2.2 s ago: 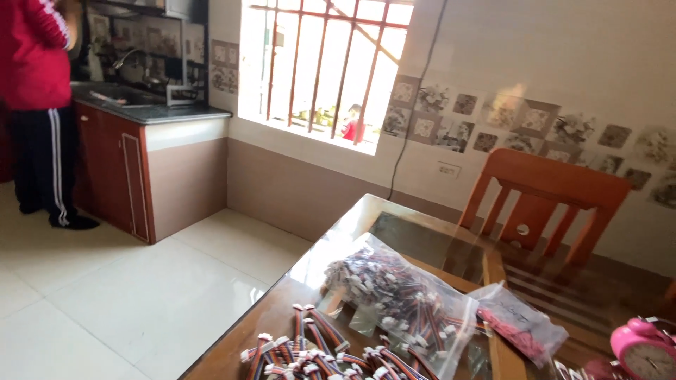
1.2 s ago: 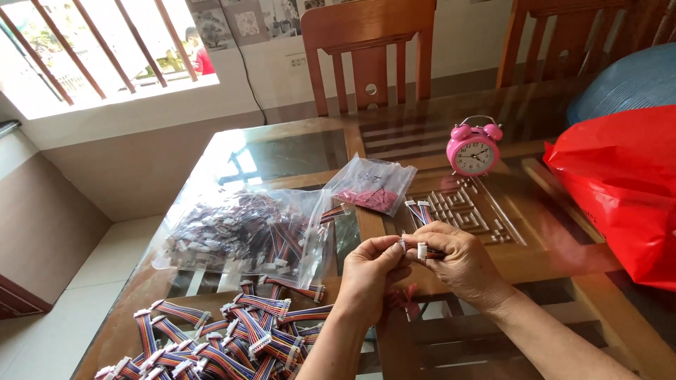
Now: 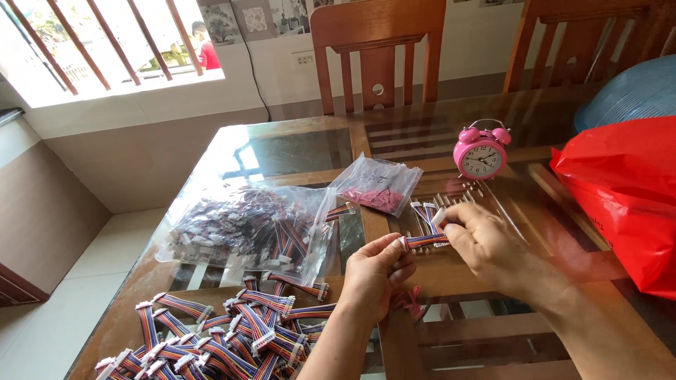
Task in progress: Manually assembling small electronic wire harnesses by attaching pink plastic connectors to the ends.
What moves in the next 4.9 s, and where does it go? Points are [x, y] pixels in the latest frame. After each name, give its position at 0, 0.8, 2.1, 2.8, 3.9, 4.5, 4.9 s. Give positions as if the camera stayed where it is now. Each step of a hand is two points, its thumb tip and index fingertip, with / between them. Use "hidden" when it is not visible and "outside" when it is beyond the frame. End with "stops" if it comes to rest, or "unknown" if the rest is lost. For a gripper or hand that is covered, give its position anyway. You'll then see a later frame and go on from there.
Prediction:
ribbon wire harness with large white socket: [441, 218] [425, 248] [435, 237] [424, 246] [463, 210] [434, 296] [433, 286]
multicolored ribbon wire harness: [425, 241] [422, 241] [420, 243] [417, 246] [264, 328] stops
multicolored ribbon wire harness: [430, 214] [430, 214] [430, 214] [430, 214] [439, 207] [392, 217] [406, 226]
left hand: [401, 241]/[402, 237] [411, 245]/[412, 239] [407, 243]/[407, 237] [407, 238]/[410, 227] [393, 220]/[403, 224] [368, 228]/[371, 225] [379, 236]/[383, 233]
right hand: [446, 227]/[438, 229] [426, 249]/[437, 264] [442, 240]/[432, 250] [429, 244]/[427, 252] [459, 215]/[448, 208] [430, 307]/[412, 286] [434, 288]/[423, 285]

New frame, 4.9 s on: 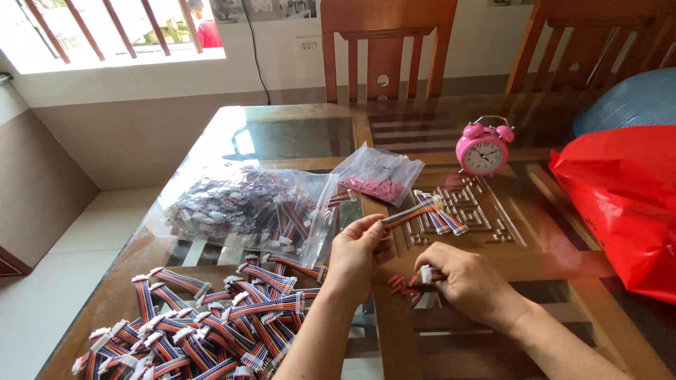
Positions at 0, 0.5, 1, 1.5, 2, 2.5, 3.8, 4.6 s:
ribbon wire harness with large white socket: [430, 274] [437, 221] [434, 231] [439, 227] [441, 235] [435, 249] stops
multicolored ribbon wire harness: [409, 214] [413, 223] [427, 217] [415, 233] [417, 235] [416, 242] [414, 240] [412, 237]
left hand: [380, 223]/[384, 220] [395, 230]/[398, 227] [401, 231]/[400, 227] [405, 232]/[412, 230] [405, 230]/[407, 236] [413, 237]/[418, 238] [411, 240]/[402, 226] [413, 241]/[405, 228]
right hand: [430, 277]/[420, 273] [415, 233]/[412, 226] [416, 238]/[410, 225] [414, 237]/[414, 230] [426, 240]/[419, 228] [426, 254]/[409, 233] [424, 254]/[412, 230] [428, 251]/[410, 231]

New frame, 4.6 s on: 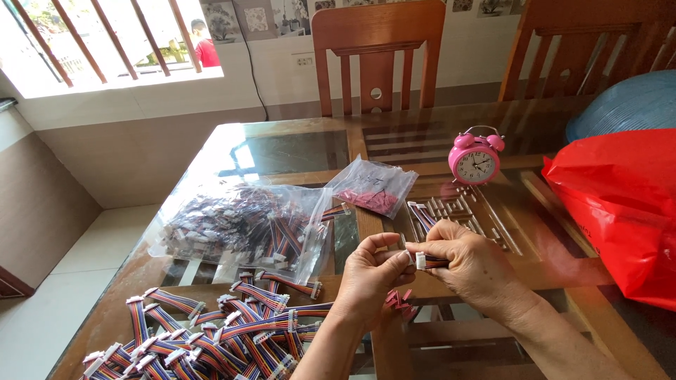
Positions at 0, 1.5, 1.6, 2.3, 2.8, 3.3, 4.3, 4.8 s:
ribbon wire harness with large white socket: [427, 261] [418, 258] [413, 254] [420, 255] [418, 257] [487, 206] [442, 231] [456, 232]
multicolored ribbon wire harness: [407, 249] [403, 253] [400, 249] [411, 254] [408, 256] [350, 233] [310, 312] [310, 312]
multicolored ribbon wire harness: [427, 217] [427, 217] [427, 217] [427, 217] [427, 217] [427, 217] [447, 226] [417, 248]
left hand: [407, 254]/[399, 240] [399, 249]/[401, 245] [394, 247]/[395, 242] [407, 251]/[409, 246] [409, 253]/[409, 249] [315, 230]/[319, 220] [391, 251]/[391, 231] [392, 242]/[394, 236]
right hand: [424, 263]/[405, 243] [411, 265]/[399, 240] [412, 267]/[401, 235] [420, 254]/[443, 272] [417, 257]/[425, 273] [470, 221]/[471, 210] [459, 238]/[463, 237] [454, 251]/[451, 249]

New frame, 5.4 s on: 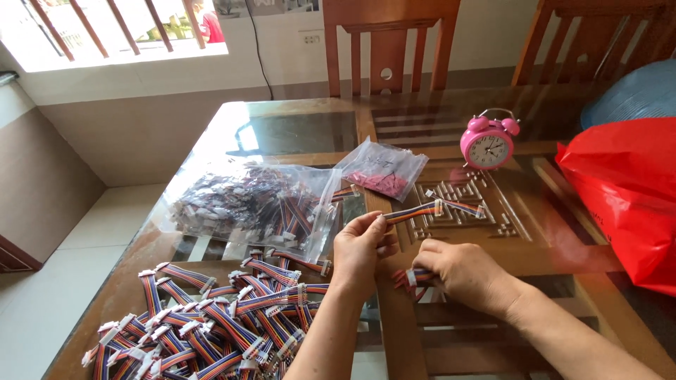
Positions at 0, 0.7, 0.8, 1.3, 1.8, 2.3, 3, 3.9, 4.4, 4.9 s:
ribbon wire harness with large white socket: [417, 277] [453, 213] [452, 213] [443, 222] [441, 223] [436, 239] [441, 234] [443, 231] [448, 235] [452, 234]
multicolored ribbon wire harness: [412, 212] [415, 222] [416, 224] [428, 227] [426, 230] [427, 236] [431, 235] [432, 233] [441, 237] [440, 233]
left hand: [382, 219]/[382, 215] [396, 225]/[402, 220] [397, 227]/[404, 220] [416, 226]/[420, 230] [414, 228]/[416, 234] [418, 229]/[423, 236] [425, 226]/[424, 237] [425, 234]/[423, 227] [431, 239]/[425, 232] [423, 236]/[423, 232]
right hand: [421, 278]/[423, 273] [428, 232]/[420, 221] [427, 233]/[420, 223] [422, 235]/[422, 228] [425, 234]/[423, 229] [427, 250]/[418, 230] [427, 246]/[424, 235] [436, 244]/[437, 230] [436, 250]/[437, 243] [431, 245]/[428, 233]

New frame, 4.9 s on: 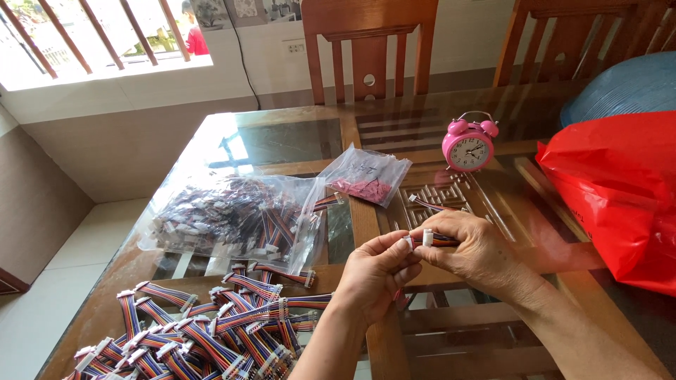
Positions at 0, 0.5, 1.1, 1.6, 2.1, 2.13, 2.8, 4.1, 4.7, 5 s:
ribbon wire harness with large white socket: [434, 239] [430, 239] [429, 246] [430, 246] [436, 242] [436, 242] [427, 244] [418, 245] [448, 208] [448, 205]
multicolored ribbon wire harness: [411, 243] [410, 243] [408, 245] [409, 246] [411, 242] [410, 242] [408, 242] [407, 245] [385, 218] [347, 249]
left hand: [406, 243]/[407, 238] [407, 245]/[402, 235] [406, 247]/[403, 238] [406, 244]/[404, 239] [408, 242]/[406, 237] [408, 241]/[406, 237] [402, 242]/[402, 235] [408, 241]/[408, 237] [362, 222]/[363, 210] [213, 282]/[227, 269]
right hand: [414, 251]/[410, 239] [418, 251]/[419, 248] [414, 253]/[412, 246] [414, 254]/[407, 242] [413, 251]/[411, 239] [413, 251]/[411, 239] [426, 250]/[408, 223] [422, 245]/[423, 254] [453, 223]/[446, 220] [443, 214]/[446, 205]

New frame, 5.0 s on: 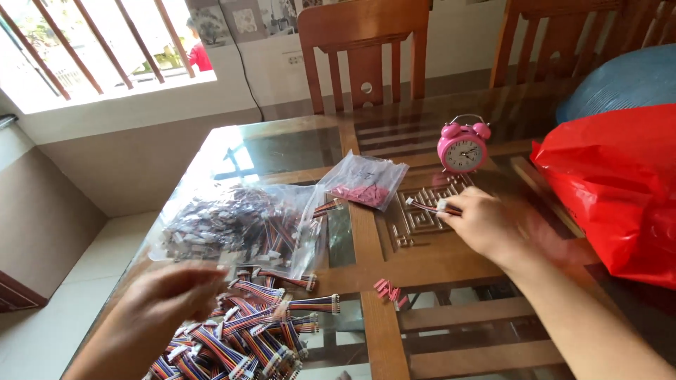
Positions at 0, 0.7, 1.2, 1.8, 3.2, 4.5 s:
ribbon wire harness with large white socket: [446, 206] [455, 238] [428, 274] [406, 311] [443, 223] [424, 253]
multicolored ribbon wire harness: [346, 252] [251, 334] stops
multicolored ribbon wire harness: [429, 208] [419, 239] [397, 231] [390, 230] [399, 245] [396, 256]
left hand: [220, 286]/[233, 274] [396, 233]/[393, 221] [377, 241]/[374, 239] [373, 239]/[372, 239] [389, 243]/[393, 240] [405, 249]/[407, 257]
right hand: [441, 216]/[443, 207] [440, 245]/[453, 265] [426, 271]/[422, 277] [412, 312]/[414, 297] [419, 235]/[414, 235] [412, 263]/[397, 242]

